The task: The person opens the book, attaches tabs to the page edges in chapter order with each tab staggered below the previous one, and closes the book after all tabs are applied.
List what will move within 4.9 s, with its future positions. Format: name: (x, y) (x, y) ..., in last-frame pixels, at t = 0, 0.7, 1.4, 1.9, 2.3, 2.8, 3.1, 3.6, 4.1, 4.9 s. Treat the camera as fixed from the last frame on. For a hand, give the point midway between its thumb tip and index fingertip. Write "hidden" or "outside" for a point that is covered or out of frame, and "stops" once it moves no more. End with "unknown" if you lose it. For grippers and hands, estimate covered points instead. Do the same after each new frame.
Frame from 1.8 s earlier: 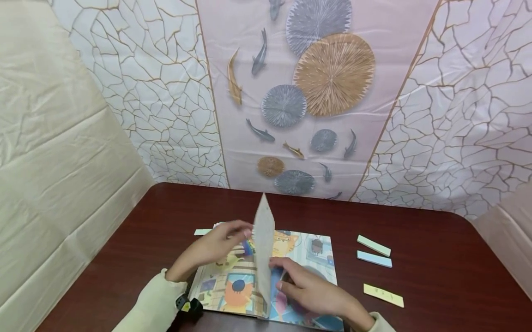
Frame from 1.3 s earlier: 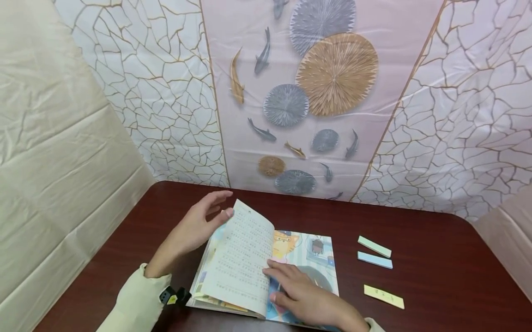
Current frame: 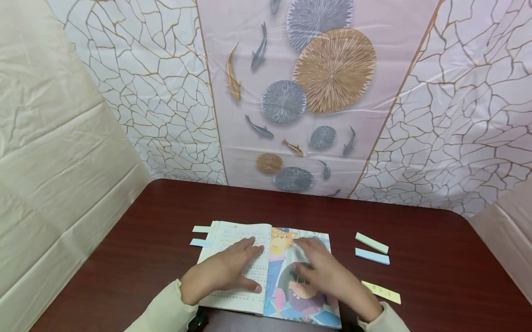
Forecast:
left hand: (267, 267) (267, 268) (268, 268) (267, 267) (268, 268) (264, 257) (254, 229) (241, 207) (251, 261) (263, 265)
right hand: (297, 252) (315, 247) (311, 250) (321, 230) (320, 233) (306, 235) (275, 264) (267, 281) (266, 283) (285, 265)

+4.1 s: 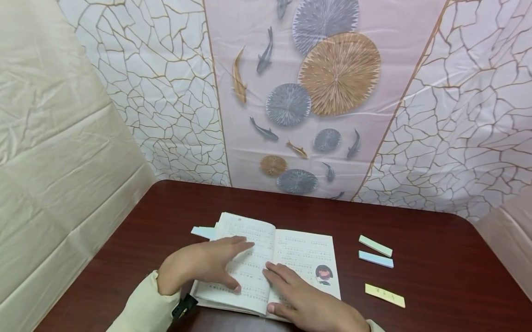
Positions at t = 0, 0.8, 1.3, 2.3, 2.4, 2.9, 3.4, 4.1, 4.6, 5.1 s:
left hand: (255, 262) (266, 267) (267, 268) (267, 268) (267, 268) (266, 266) (263, 264) (237, 206) (259, 252) (269, 264)
right hand: (270, 284) (289, 267) (324, 250) (319, 250) (319, 247) (330, 216) unknown

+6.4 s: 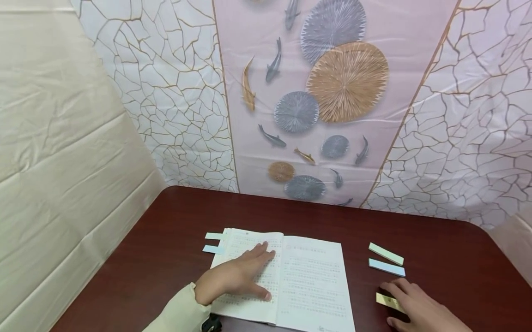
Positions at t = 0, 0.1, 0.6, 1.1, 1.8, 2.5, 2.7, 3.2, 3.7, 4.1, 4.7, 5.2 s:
yellow sticky tab pad: (390, 302) (390, 302) (390, 309) (363, 293) (300, 299) (300, 293) (300, 295) (301, 297) (294, 294) (293, 293) (293, 295) (302, 297)
yellow tab with handwriting: (390, 302) (390, 302) (390, 309) (362, 290) (299, 296) (299, 293) (299, 294) (300, 296) (294, 295) (294, 292) (294, 292) (321, 283)
right hand: (385, 301) (387, 304) (387, 305) (359, 290) (304, 294) (309, 295) (311, 296) (309, 300) (306, 298) (306, 295) (306, 293) (324, 280)

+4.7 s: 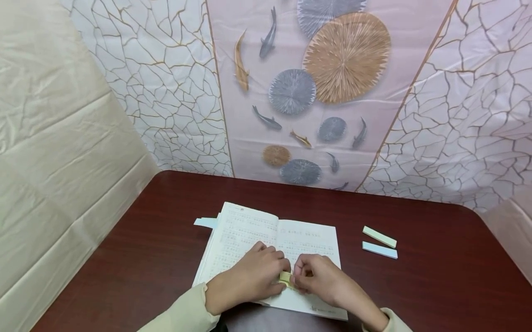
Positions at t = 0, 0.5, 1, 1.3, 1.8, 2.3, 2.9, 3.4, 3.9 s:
yellow sticky tab pad: (287, 281) (296, 284) stops
yellow tab with handwriting: (288, 278) (315, 268) (343, 276) (343, 280) (343, 278) (343, 279) (349, 280) stops
right hand: (301, 278) (319, 265) (346, 271) (347, 277) (350, 277) (345, 276) (343, 276) (348, 295) (343, 290)

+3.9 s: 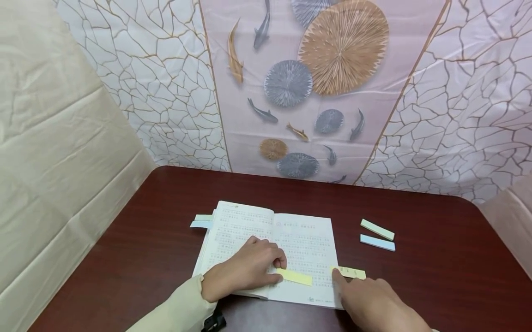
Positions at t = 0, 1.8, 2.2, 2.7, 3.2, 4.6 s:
children's picture book: (270, 255) (270, 255) (270, 255) (268, 255) (282, 252) (290, 253)
yellow sticky tab pad: (294, 277) (379, 267) (387, 271) (387, 271) (387, 271) hidden
left hand: (286, 274) (282, 277) (264, 275) (242, 257) (250, 238) (289, 267)
right hand: (340, 284) (375, 261) (322, 298) (322, 292) (297, 263) (350, 261)

